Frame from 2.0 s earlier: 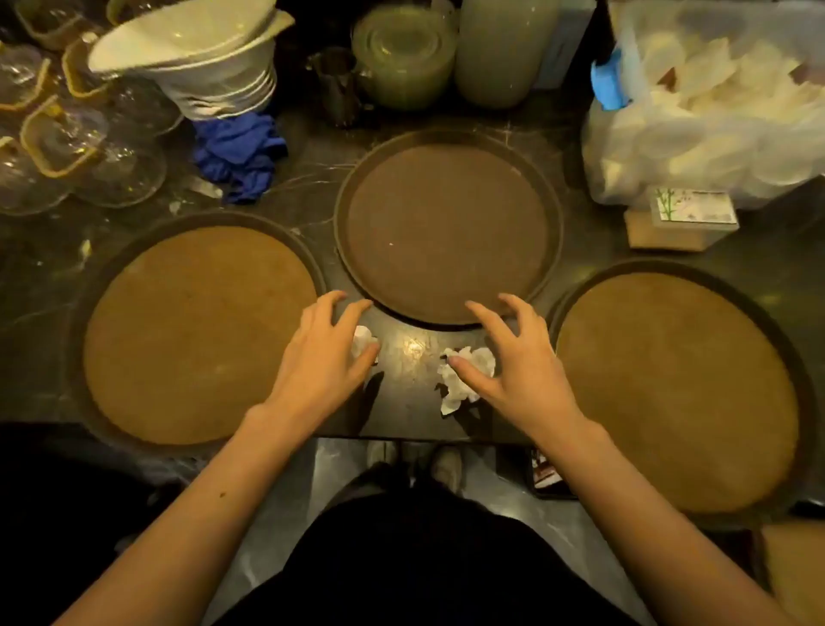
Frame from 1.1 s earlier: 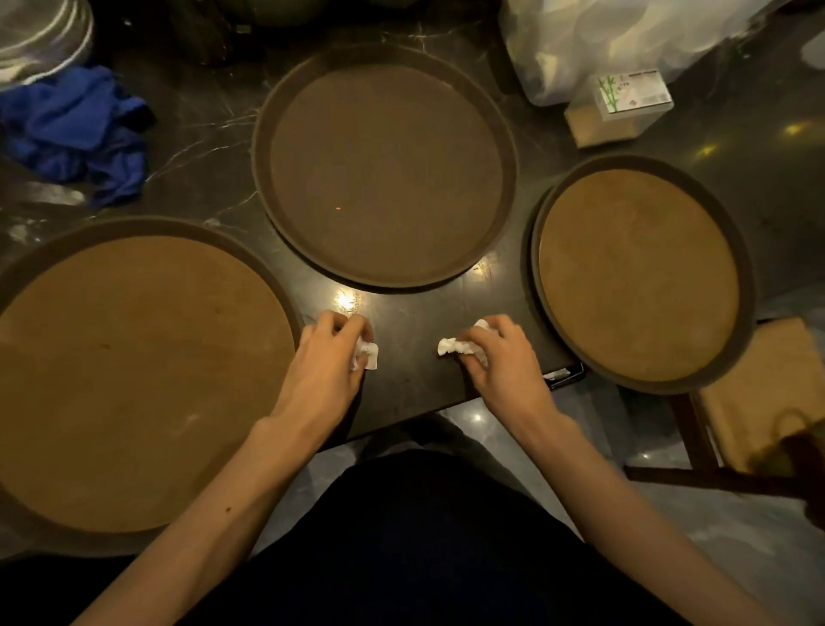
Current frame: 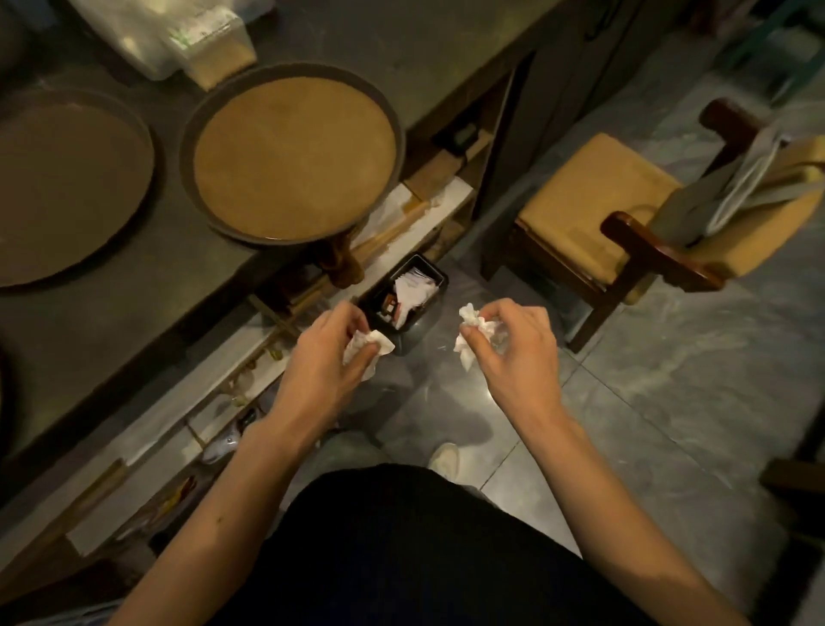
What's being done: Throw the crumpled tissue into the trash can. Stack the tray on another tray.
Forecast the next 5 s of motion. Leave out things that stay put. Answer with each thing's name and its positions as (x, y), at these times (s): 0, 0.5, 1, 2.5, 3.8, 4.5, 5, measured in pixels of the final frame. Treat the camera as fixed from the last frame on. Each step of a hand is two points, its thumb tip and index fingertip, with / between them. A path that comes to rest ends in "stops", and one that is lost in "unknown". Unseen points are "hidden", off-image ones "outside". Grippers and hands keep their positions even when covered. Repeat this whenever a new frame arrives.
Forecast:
small crumpled white tissue: (369, 347) (413, 320) (432, 272) (408, 298) hidden hidden hidden
crumpled white tissue: (474, 334) (507, 322) (483, 272) (431, 279) hidden hidden hidden
left hand: (378, 345)/(372, 329) (419, 308)/(425, 298) (435, 278)/(435, 260) (409, 303)/(398, 298) (456, 267)/(445, 267) (384, 283)/(361, 270) (271, 209)/(239, 213)
right hand: (463, 325)/(475, 323) (505, 309)/(504, 286) (495, 267)/(483, 259) (436, 283)/(430, 269) (479, 267)/(470, 256) (420, 258)/(411, 225) (369, 142)/(368, 101)

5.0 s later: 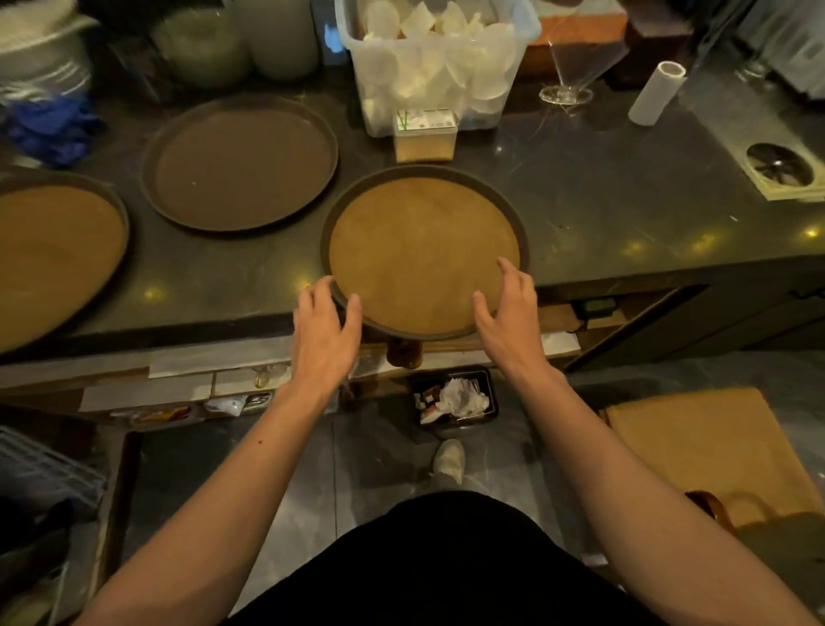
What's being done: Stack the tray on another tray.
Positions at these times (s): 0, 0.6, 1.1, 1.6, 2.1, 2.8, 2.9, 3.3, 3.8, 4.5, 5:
round tray with tan liner: (424, 252) (427, 252) (424, 250) (385, 256) (239, 278) (210, 228) (215, 218) (237, 179) (243, 168) stops
left hand: (356, 295)/(335, 278) (349, 258)/(315, 251) (336, 239)/(312, 241) (285, 263)/(259, 265) (128, 296)/(98, 301) (113, 236)/(79, 237) (122, 220)/(87, 221) (156, 184)/(118, 184) (167, 178)/(137, 179) (167, 182)/(126, 175) (114, 198)/(93, 189)
right hand: (476, 289)/(500, 256) (507, 248)/(534, 228) (516, 233)/(533, 230) (482, 223)/(493, 217) (337, 233)/(353, 228) (308, 196)/(326, 192) (311, 184)/(331, 180) (321, 152)/(336, 147) (329, 142)/(337, 138) (321, 150)/(337, 134) (255, 174)/(263, 147)

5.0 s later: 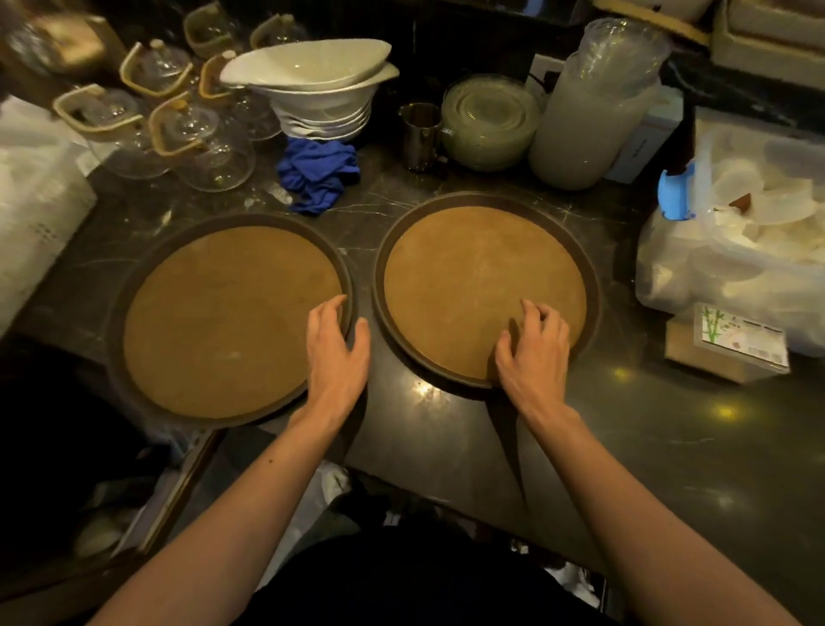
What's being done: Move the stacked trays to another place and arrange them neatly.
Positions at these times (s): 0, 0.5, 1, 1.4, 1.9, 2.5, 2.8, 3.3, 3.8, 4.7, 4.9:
round tray with tan liner: (232, 320) (232, 320) (232, 320) (236, 321) (234, 330) (295, 349) (380, 369) (471, 347) (477, 301) (477, 294) (475, 294)
left hand: (361, 318)/(342, 292) (168, 354)/(157, 329) (94, 358)/(81, 333) (136, 317)/(98, 294) (140, 306)/(103, 297) (219, 297)/(199, 264) (307, 306)/(286, 264) (402, 296)/(364, 262) (417, 266)/(384, 235) (420, 259)/(382, 227) (421, 255)/(384, 225)
right hand: (507, 331)/(528, 300) (325, 344)/(344, 307) (267, 348)/(295, 308) (310, 321)/(354, 294) (308, 310)/(359, 295) (382, 378)/(438, 376) (475, 416)/(525, 420) (581, 367)/(619, 363) (579, 312)/(612, 308) stops

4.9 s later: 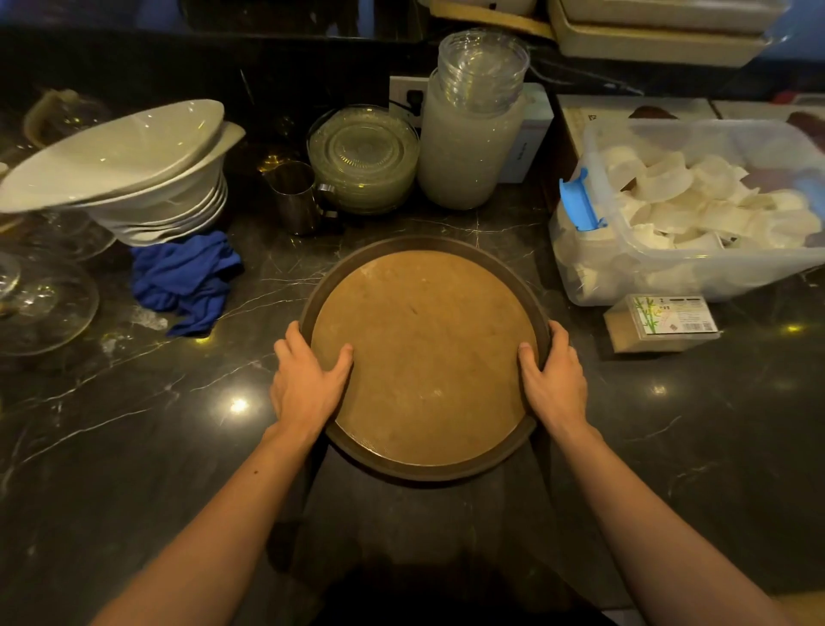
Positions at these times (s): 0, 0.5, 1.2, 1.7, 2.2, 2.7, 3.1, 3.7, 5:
round tray with tan liner: (423, 358) (424, 357) (417, 345) (359, 381) (231, 614) hidden hidden hidden hidden
left hand: (352, 343)/(295, 320) (349, 334)/(298, 321) (327, 323)/(267, 295) (222, 365)/(162, 336) outside unknown
right hand: (526, 342)/(553, 322) (525, 343)/(555, 335) (533, 332)/(570, 315) (512, 332)/(546, 295) (396, 417)/(410, 346) outside unknown

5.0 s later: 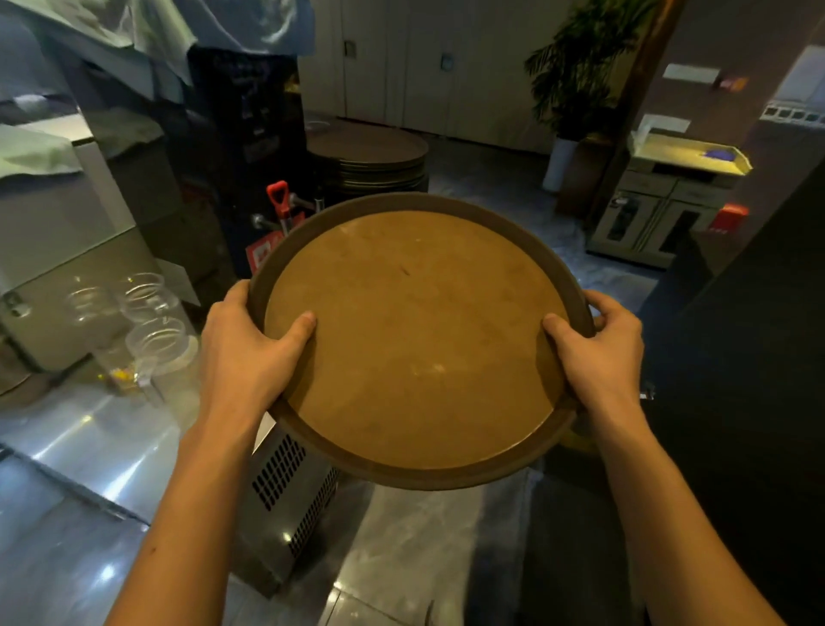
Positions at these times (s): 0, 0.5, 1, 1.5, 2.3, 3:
round tray with tan liner: (419, 339) (435, 211) (418, 164) (387, 142) (376, 138) (373, 126)
left hand: (315, 303)/(259, 268) (370, 197)/(332, 176) (371, 151)/(335, 142) (346, 133)/(340, 136) (341, 136)/(344, 133) (370, 137)/(337, 129)
right hand: (545, 308)/(568, 283) (507, 196)/(522, 183) (474, 152)/(485, 143) (438, 137)/(433, 125) (414, 126)/(407, 125) (423, 133)/(420, 125)

